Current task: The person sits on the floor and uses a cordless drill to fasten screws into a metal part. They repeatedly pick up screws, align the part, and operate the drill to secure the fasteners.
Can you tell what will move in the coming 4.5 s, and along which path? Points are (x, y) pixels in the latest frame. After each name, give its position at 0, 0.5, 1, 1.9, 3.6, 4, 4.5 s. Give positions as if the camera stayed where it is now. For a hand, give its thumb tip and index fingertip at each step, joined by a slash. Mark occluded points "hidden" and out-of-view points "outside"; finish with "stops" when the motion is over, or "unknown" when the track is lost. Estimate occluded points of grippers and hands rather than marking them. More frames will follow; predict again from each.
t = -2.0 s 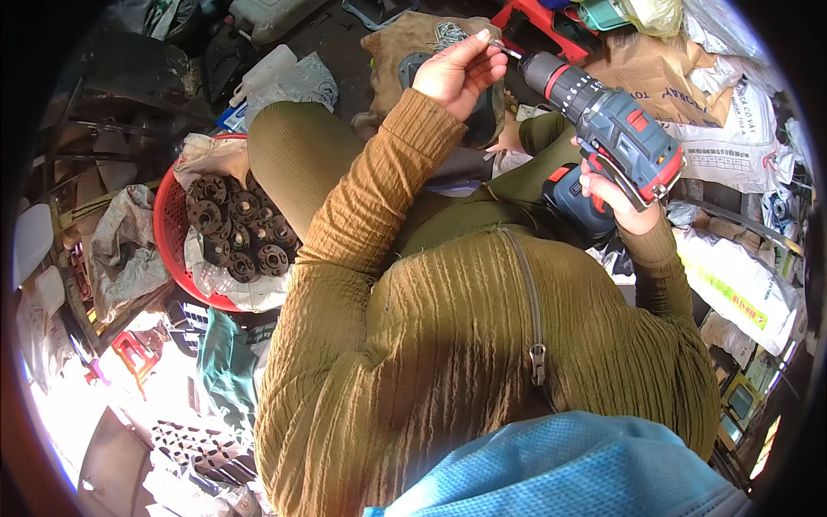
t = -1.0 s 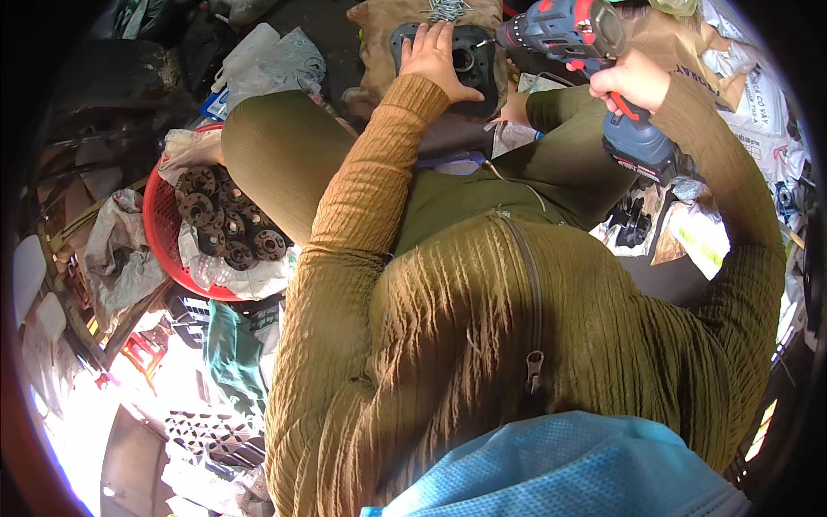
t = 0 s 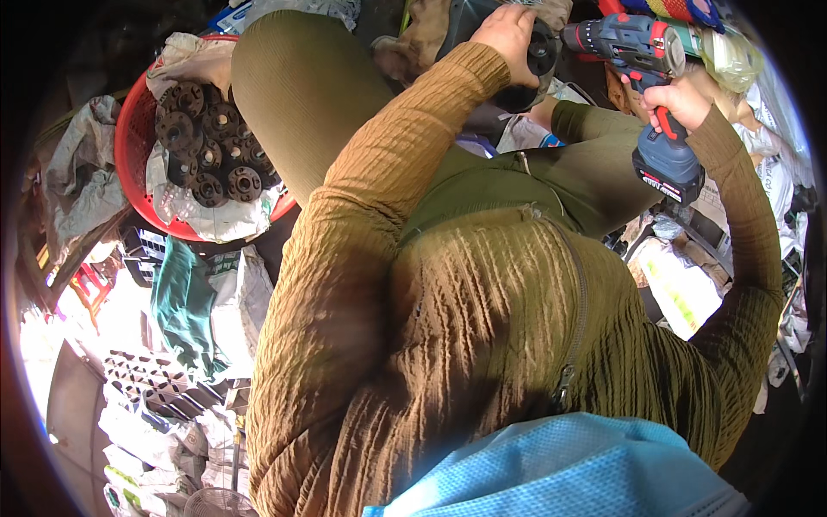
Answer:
blue and red cordless drill: (646, 75) (645, 71) (643, 81) (637, 75) (582, 26) (634, 34) (661, 69)
left hand: (537, 75)/(533, 7) (531, 72)/(529, 9) (520, 78)/(518, 12) (515, 78)/(520, 16) outside outside outside
right hand: (648, 97)/(625, 79) (644, 91)/(628, 77) (633, 83)/(626, 73) (632, 82)/(621, 71) (567, 23)/(571, 31) (625, 50)/(613, 45) (653, 91)/(630, 59)

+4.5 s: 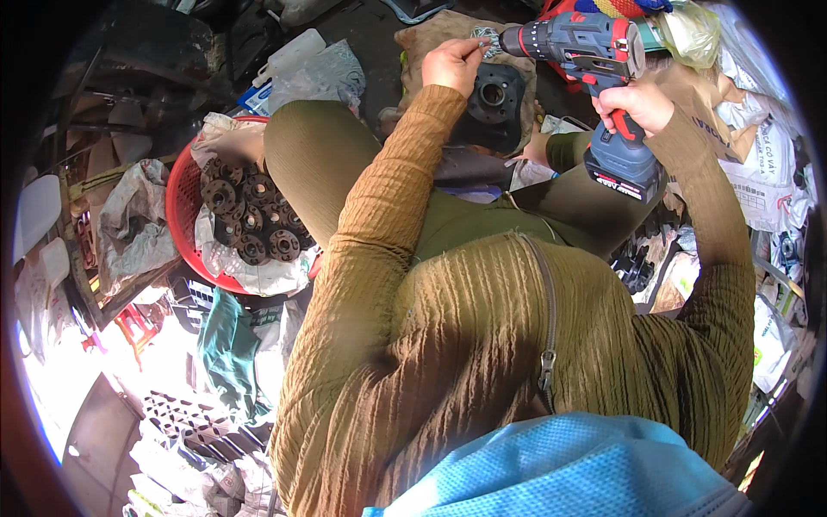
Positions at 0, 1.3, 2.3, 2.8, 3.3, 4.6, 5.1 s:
blue and red cordless drill: (603, 78) (601, 84) (569, 71) (560, 68) (556, 70) (581, 50) (609, 75)
left hand: (485, 49)/(483, 41) (452, 94)/(448, 54) (488, 119)/(487, 74) unknown
right hand: (601, 102)/(576, 80) (602, 102)/(580, 88) (577, 91)/(566, 83) (573, 89)/(563, 82) (563, 99)/(554, 94) (574, 71)/(580, 75) (604, 99)/(587, 83)

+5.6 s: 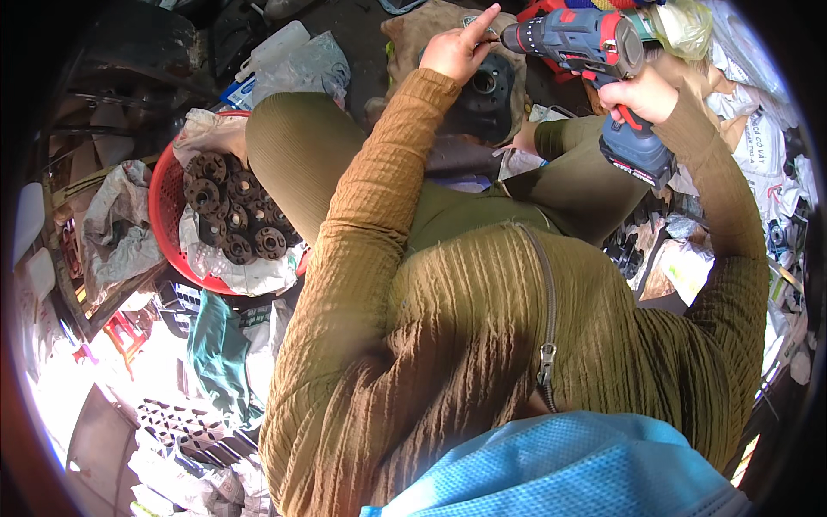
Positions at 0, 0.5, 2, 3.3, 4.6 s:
blue and red cordless drill: (607, 71) (588, 92) (549, 87) (536, 25) (621, 89)
small silver screw: (485, 40) (471, 91) hidden hidden hidden
left hand: (488, 49)/(489, 3) (457, 122)/(460, 49) (478, 93)/(474, 56) (436, 43)/(429, 33) (499, 47)/(503, 2)
right hand: (602, 92)/(588, 78) (588, 120)/(570, 108) (553, 115)/(553, 110) (529, 39)/(539, 46) (613, 110)/(616, 115)

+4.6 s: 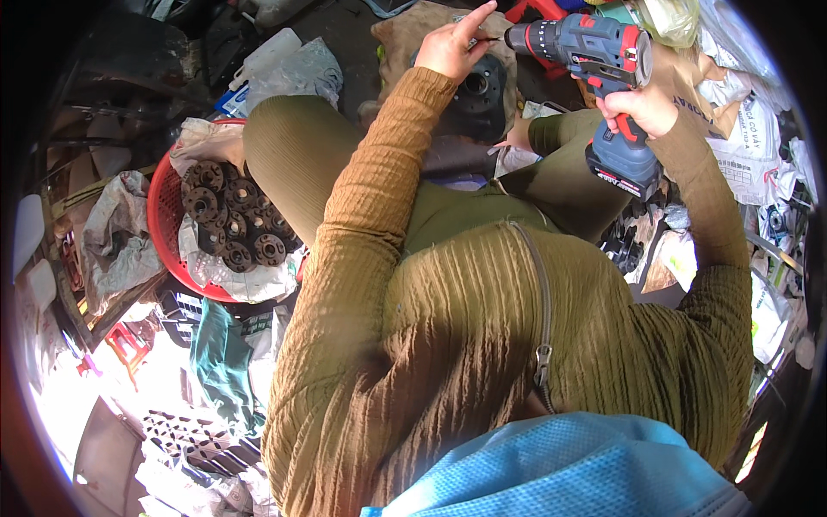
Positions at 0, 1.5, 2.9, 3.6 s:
blue and red cordless drill: (610, 80) (622, 83) (578, 99) (569, 100)
left hand: (487, 45)/(489, 0) (494, 52)/(503, 9) (470, 107)/(461, 60) (474, 105)/(464, 60)
right hand: (603, 101)/(606, 106) (622, 110)/(624, 115) (584, 128)/(588, 126) (569, 127)/(570, 120)

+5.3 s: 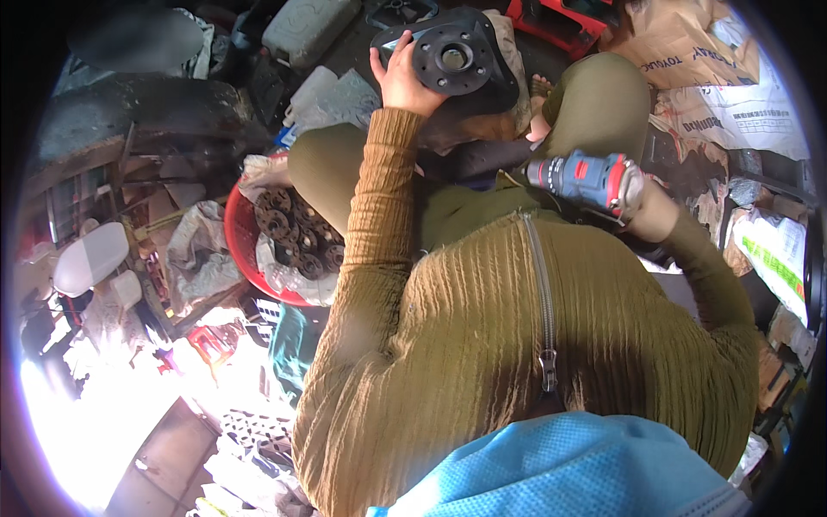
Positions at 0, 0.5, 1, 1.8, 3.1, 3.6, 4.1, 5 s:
black base with attached metal flange: (452, 65) (632, 61) (685, 188) hidden hidden hidden hidden hidden
black square base: hidden hidden hidden (400, 14) (400, 14) (402, 13) (437, 54) (462, 97)
left hand: (462, 81)/(431, 41) (566, 8)/outside (440, 75)/(452, 25) (311, 98)/(287, 77) (376, 95)/(367, 70) (366, 96)/(353, 67) (369, 97)/(356, 75) (313, 205)/(312, 209)
right hand: (606, 214)/(593, 190) (677, 142)/(664, 99) (698, 211)/(691, 208) (671, 57)/(665, 43) (419, 3)/(418, 0) (406, 2)/outside (460, 39)/(459, 27) (463, 66)/(469, 61)

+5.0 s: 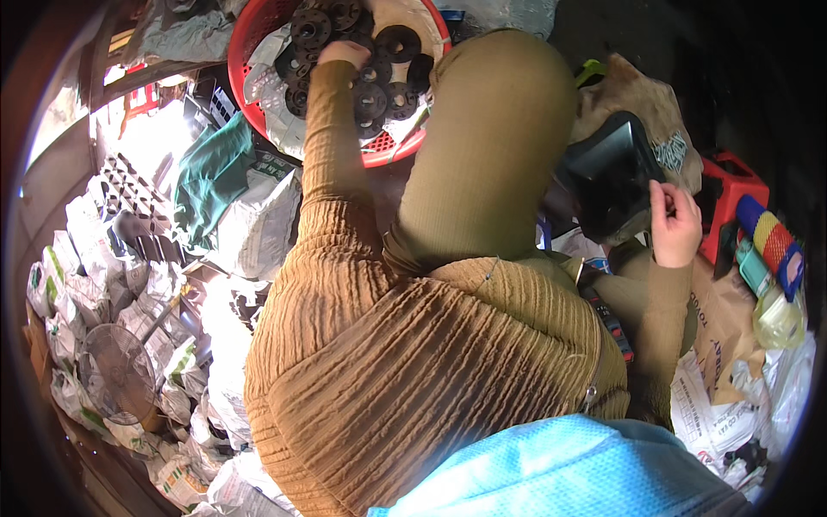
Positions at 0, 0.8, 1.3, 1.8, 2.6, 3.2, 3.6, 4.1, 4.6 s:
blue and red cordless drill: (610, 326) (610, 326) (610, 326) (610, 326) (610, 326) (575, 330) (642, 418) (661, 396) (660, 399)
round metal flange: hidden (338, 22) (708, 249) (658, 207) (639, 195) (639, 195) (639, 195) hidden hidden
small silver screw: hidden hidden hidden hidden hidden hidden (720, 180) (708, 249) (709, 260)
left hand: (369, 50)/(363, 50) (376, 19)/(350, 18) (686, 258)/(726, 262) (649, 182)/(648, 171) (652, 124)/(651, 112) (657, 122)/(653, 115) (721, 179)/(722, 176) (711, 238)/(711, 241) (710, 247)/(712, 254)
right hand: (653, 187)/(659, 192) (665, 193)/(671, 195) (705, 258)/(712, 231) (676, 226)/(673, 204) (688, 246)/(688, 235) (553, 364)/(565, 349) (609, 424)/(640, 390) (622, 396)/(657, 364) (621, 397)/(659, 366)

